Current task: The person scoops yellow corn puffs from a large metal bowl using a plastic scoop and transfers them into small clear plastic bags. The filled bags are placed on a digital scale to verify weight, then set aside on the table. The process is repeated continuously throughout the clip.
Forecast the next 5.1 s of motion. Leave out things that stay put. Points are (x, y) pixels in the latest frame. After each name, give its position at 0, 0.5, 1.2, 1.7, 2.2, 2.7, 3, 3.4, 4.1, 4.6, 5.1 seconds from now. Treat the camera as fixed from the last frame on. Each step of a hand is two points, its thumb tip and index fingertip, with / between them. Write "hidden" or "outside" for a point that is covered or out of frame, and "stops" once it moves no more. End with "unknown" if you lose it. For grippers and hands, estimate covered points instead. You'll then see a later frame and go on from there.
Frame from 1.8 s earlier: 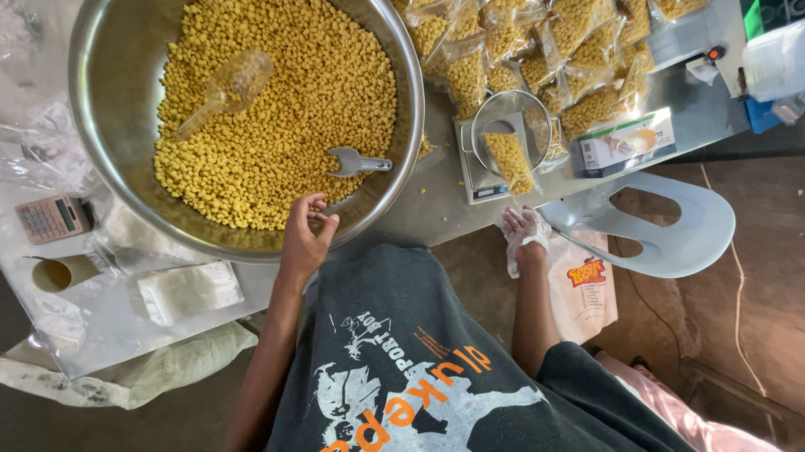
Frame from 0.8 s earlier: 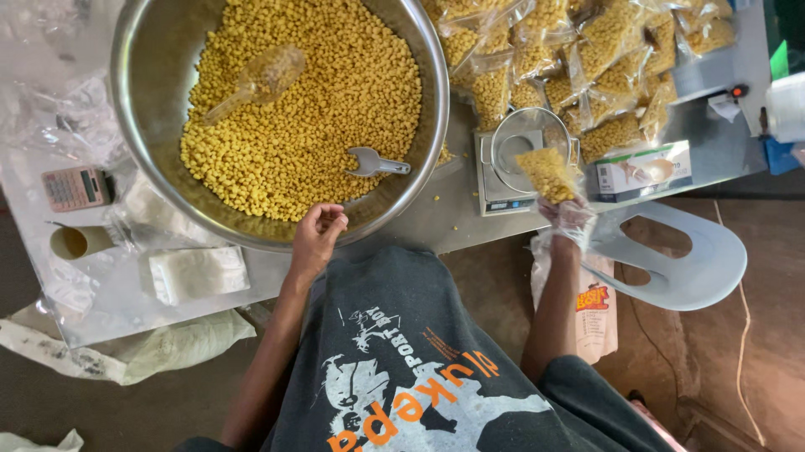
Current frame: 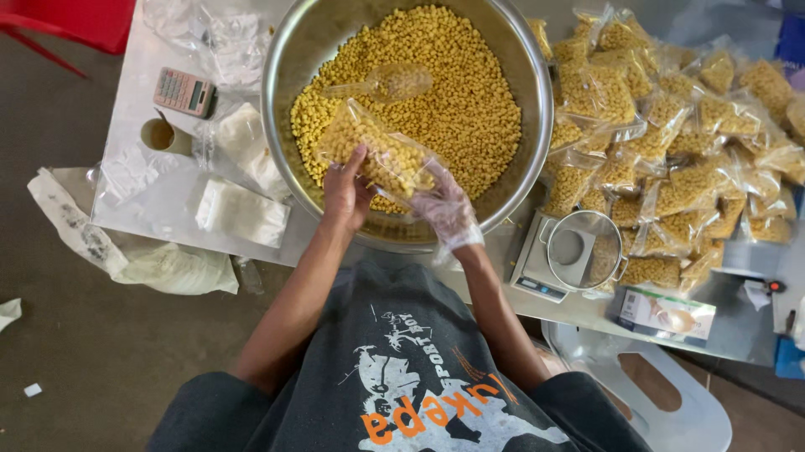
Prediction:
clear bag filled with corn puffs: (377, 153) (351, 138) (350, 141) (398, 173) (612, 253) (585, 257) (585, 257) (585, 257) (591, 263) (451, 179) (397, 166)
left hand: (357, 148)/(359, 143) (339, 134)/(333, 128) (332, 134)/(328, 127) (372, 175)/(381, 167) (471, 215)/(472, 228) (446, 226)/(445, 232) (434, 227)/(434, 232) (433, 234)/(432, 239) (451, 238)/(448, 243) (425, 159)/(432, 153) (378, 144)/(383, 139)
right hand: (432, 193)/(427, 165) (388, 181)/(397, 150) (393, 178)/(399, 158) (431, 194)/(438, 165) (623, 279)/(623, 272) (567, 302)/(577, 298) (568, 306)/(576, 301) (568, 304)/(577, 299) (595, 279)/(598, 274) (519, 224)/(527, 209) (431, 214)/(441, 178)

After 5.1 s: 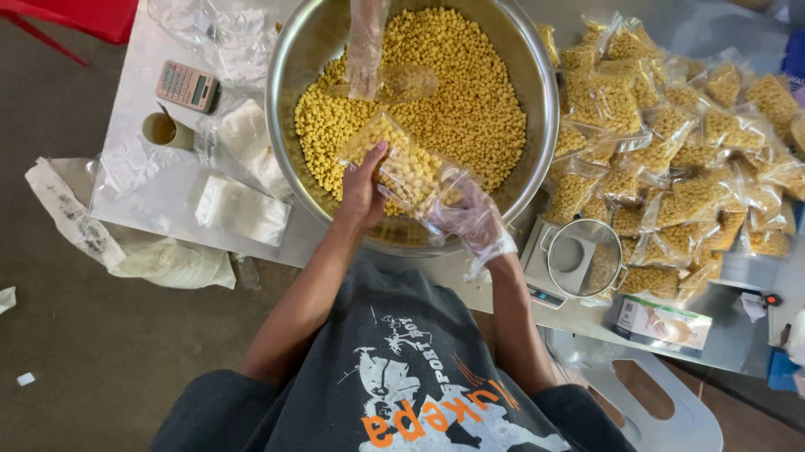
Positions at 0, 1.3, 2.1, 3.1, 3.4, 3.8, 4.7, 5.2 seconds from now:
clear bag filled with corn puffs: (400, 166) (374, 158) (416, 229) (458, 255) (465, 261) (455, 257) (600, 174) hidden
left hand: (382, 143)/(387, 138) (333, 142)/(349, 141) (396, 218)/(387, 187) (450, 261)/(443, 252) (452, 261)/(435, 257) (446, 251)/(439, 244) (279, 235)/(271, 236) (285, 241)/(284, 242)
right hand: (434, 215)/(445, 179) (434, 194)/(449, 163) (437, 227)/(436, 221) (470, 252)/(484, 244) (484, 254)/(497, 248) (488, 253)/(488, 244) (594, 162)/(596, 164) (576, 214)/(582, 210)

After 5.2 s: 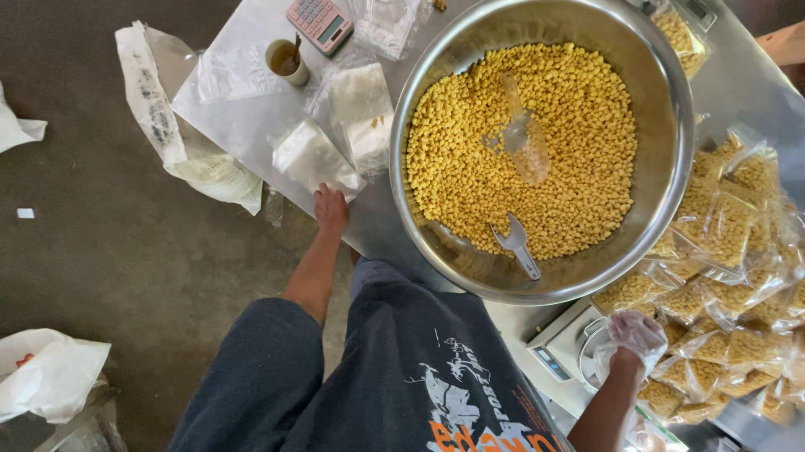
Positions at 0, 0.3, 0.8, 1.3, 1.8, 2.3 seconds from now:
empty clear plastic bag: (317, 159) (323, 164) (440, 242) (500, 224) (480, 219) (478, 232)
left hand: (340, 197)/(338, 197) (335, 187)/(333, 187) (433, 191)/(430, 193) (488, 271)/(482, 266) (496, 260)/(486, 255) (496, 277)/(485, 265)
right hand: (631, 309)/(638, 307) (595, 267)/(592, 265) (460, 252)/(461, 229) (528, 229)/(520, 233) (510, 256)/(492, 259) (493, 267)/(494, 264)

